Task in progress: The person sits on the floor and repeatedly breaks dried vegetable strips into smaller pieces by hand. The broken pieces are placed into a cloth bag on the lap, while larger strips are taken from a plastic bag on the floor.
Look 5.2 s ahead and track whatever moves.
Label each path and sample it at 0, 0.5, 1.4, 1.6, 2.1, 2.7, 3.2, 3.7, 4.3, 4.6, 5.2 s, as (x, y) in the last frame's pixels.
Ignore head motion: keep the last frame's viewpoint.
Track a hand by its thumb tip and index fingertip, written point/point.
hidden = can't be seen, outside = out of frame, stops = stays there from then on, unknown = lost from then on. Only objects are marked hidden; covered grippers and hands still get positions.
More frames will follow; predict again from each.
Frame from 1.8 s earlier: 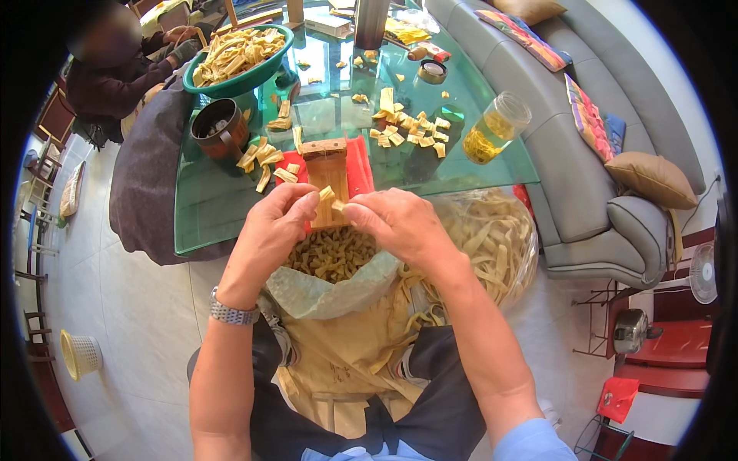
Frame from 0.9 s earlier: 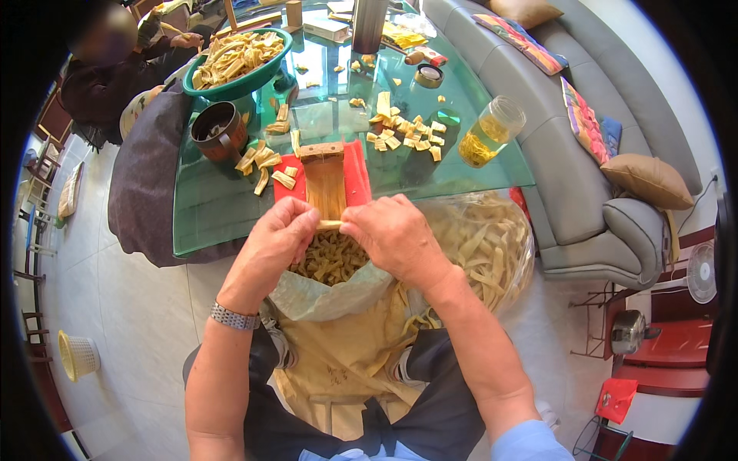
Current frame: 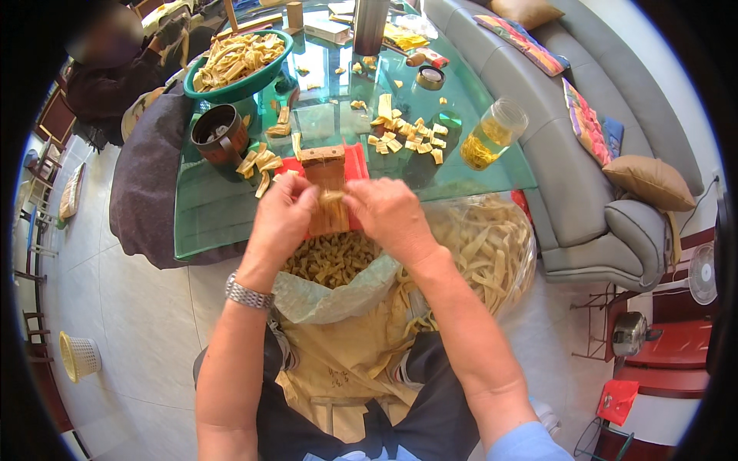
long pale yellow dried strip: hidden (394, 355) (394, 355) (398, 351) (391, 356) (390, 349) (380, 399) (445, 323) (400, 351) (355, 316) (335, 304)
left hand: (316, 187)/(312, 191) (295, 195)/(297, 205) (304, 278)/(295, 277) (314, 279)/(306, 279) (317, 292)/(306, 289) (338, 325)/(333, 308) (355, 346)/(344, 335) (294, 303)/(289, 309) (341, 332)/(339, 340) (344, 289)/(352, 304) (334, 246)/(349, 244)
right hand: (347, 203)/(351, 189) (380, 217)/(385, 213) (410, 356)/(405, 344) (409, 359)/(405, 349) (406, 360)/(403, 350) (391, 339)/(394, 336) (414, 331)/(411, 314) (596, 208)/(566, 213) (475, 289)/(477, 251) (356, 308)/(336, 271) (334, 329)/(324, 317)

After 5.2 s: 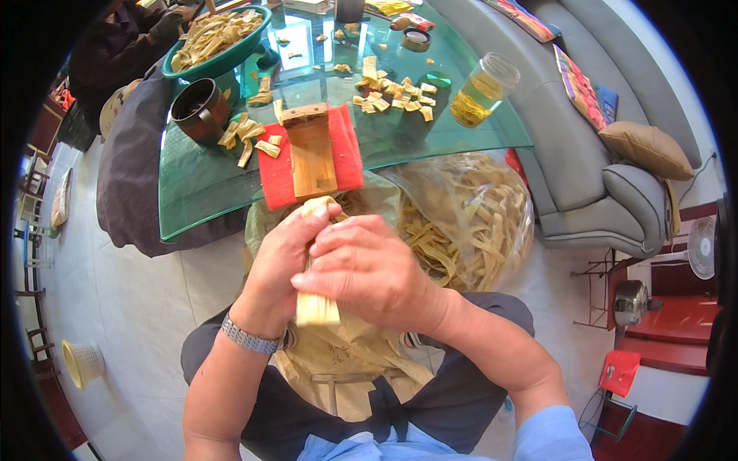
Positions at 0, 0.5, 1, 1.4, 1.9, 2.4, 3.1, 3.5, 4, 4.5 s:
long pale yellow dried strip: (317, 259) (296, 250) (331, 227) (352, 250) (337, 246) (338, 257) (328, 231) (323, 237) (333, 262) (326, 275)
left hand: (320, 208)/(336, 206) (317, 234)/(335, 220) (354, 265)/(357, 274) (337, 255)/(342, 235) (329, 251)/(339, 231) (331, 250)/(344, 237) (324, 243)/(326, 233) (314, 247)/(320, 246) (327, 272)/(318, 284) (295, 279)/(293, 298)
right hand: (323, 296)/(311, 282) (296, 273)/(299, 232) (337, 250)/(342, 240) (355, 230)/(339, 250) (338, 233)/(347, 245) (350, 243)/(343, 258) (341, 224)/(340, 234) (337, 246)/(340, 238) (332, 243)/(338, 261) (350, 269)/(351, 273)

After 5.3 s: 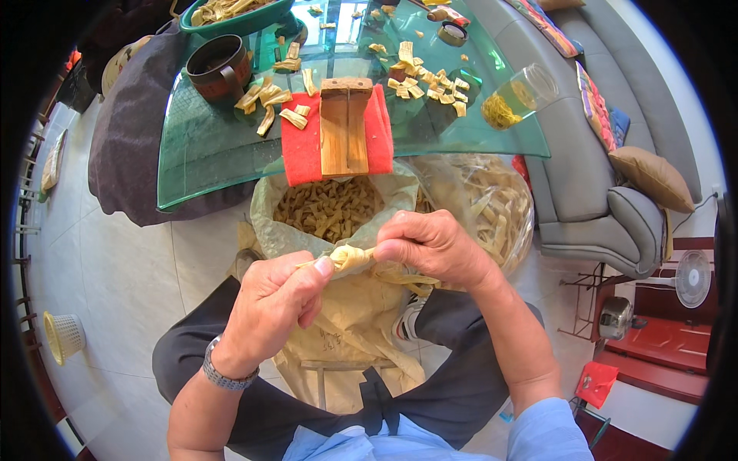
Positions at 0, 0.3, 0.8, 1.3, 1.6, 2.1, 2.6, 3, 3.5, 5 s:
long pale yellow dried strip: (352, 258) (338, 234) (341, 248) (345, 264) (353, 144) (354, 164) (312, 278) (372, 210) (360, 227) (350, 214)
left hand: (321, 260)/(303, 304) (278, 214)/(277, 228) (349, 314)/(341, 306) (339, 276)/(325, 286) (325, 142)/(329, 136) (325, 155)/(314, 159) (364, 169)/(401, 184) (383, 242)/(378, 263) (345, 227)/(352, 221) (323, 178)/(333, 190)
right hand: (377, 256)/(379, 249) (372, 241)/(374, 237) (353, 316)/(361, 306) (368, 279)/(374, 275) (385, 153)/(380, 138) (378, 164)/(377, 157) (340, 266)/(331, 257) (375, 204)/(372, 204) (367, 204)/(370, 229) (369, 200)/(359, 215)

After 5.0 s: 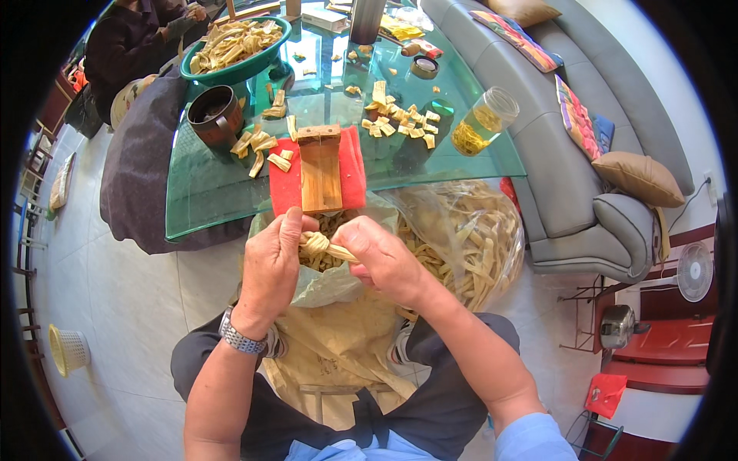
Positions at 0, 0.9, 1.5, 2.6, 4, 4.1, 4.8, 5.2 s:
long pale yellow dried strip: (325, 245) (322, 255) (320, 262) (333, 162) (325, 233) (324, 233) (341, 243) (345, 248)
left hand: (300, 216)/(313, 225) (335, 283)/(337, 270) (311, 266)/(310, 278) (302, 162)/(300, 153) (320, 196)/(335, 211) (321, 198)/(335, 209) (351, 263)/(356, 271) (330, 253)/(335, 238)
right hand: (338, 233)/(334, 246) (329, 276)/(337, 270) (338, 271)/(336, 258) (354, 172)/(351, 162) (297, 287)/(284, 281) (296, 289)/(284, 283) (331, 237)/(326, 224) (350, 226)/(345, 247)

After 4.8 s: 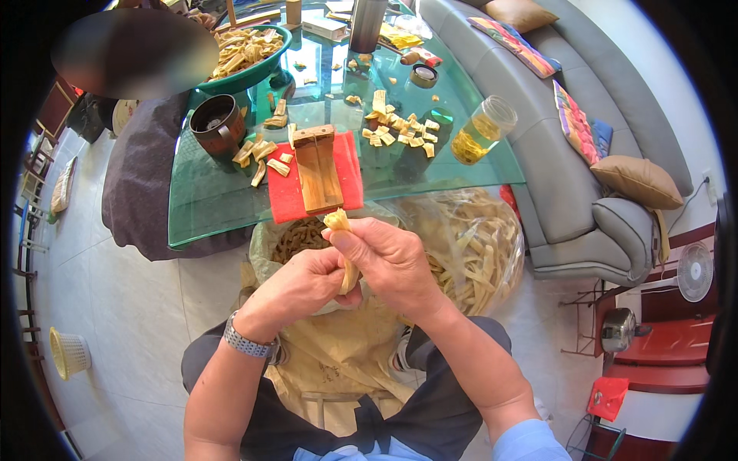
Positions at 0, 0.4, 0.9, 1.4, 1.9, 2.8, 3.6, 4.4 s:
long pale yellow dried strip: (345, 251) (349, 256) (347, 249) (337, 255) (331, 259) (321, 299) (347, 185) (329, 241)
left hand: (354, 271)/(360, 279) (334, 261)/(339, 247) (340, 259)/(346, 231) (350, 254)/(352, 218) (317, 238)/(325, 251) (310, 301)/(299, 314) (299, 192)/(295, 188) (335, 220)/(351, 224)
right hand: (335, 246)/(331, 233) (354, 235)/(349, 255) (343, 246)/(347, 249) (347, 230)/(337, 250) (343, 259)/(356, 263) (340, 306)/(360, 301) (360, 190)/(366, 193) (305, 295)/(294, 285)

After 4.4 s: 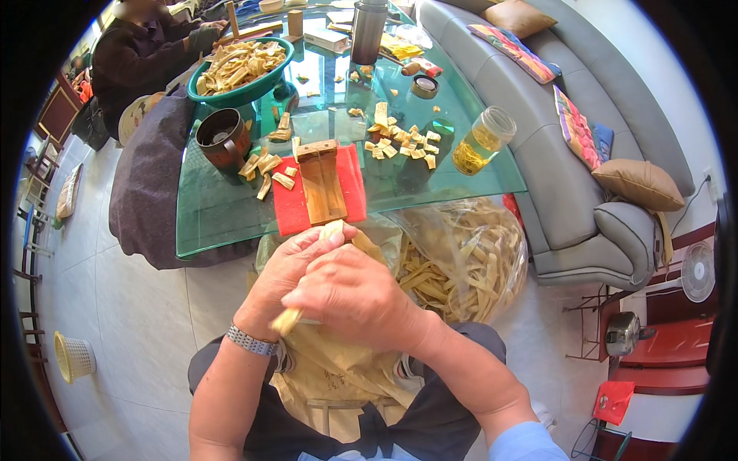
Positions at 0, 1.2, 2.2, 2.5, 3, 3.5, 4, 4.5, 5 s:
long pale yellow dried strip: (329, 254) (324, 268) (327, 271) (317, 261) (329, 287) (331, 340) (325, 194) (328, 210) (358, 241)
left hand: (334, 233)/(350, 236) (330, 275)/(336, 256) (312, 240)/(325, 226) (283, 226)/(295, 248) (336, 300)/(341, 284) (329, 348)/(314, 358) (305, 199)/(305, 196) (304, 206)/(298, 211) (332, 239)/(347, 230)
right hand: (307, 307)/(295, 297) (329, 266)/(338, 270) (333, 246)/(325, 264) (336, 262)/(342, 271) (335, 286)/(346, 281) (340, 345)/(360, 339) (352, 202)/(346, 188) (343, 215)/(345, 208) (300, 323)/(284, 311)

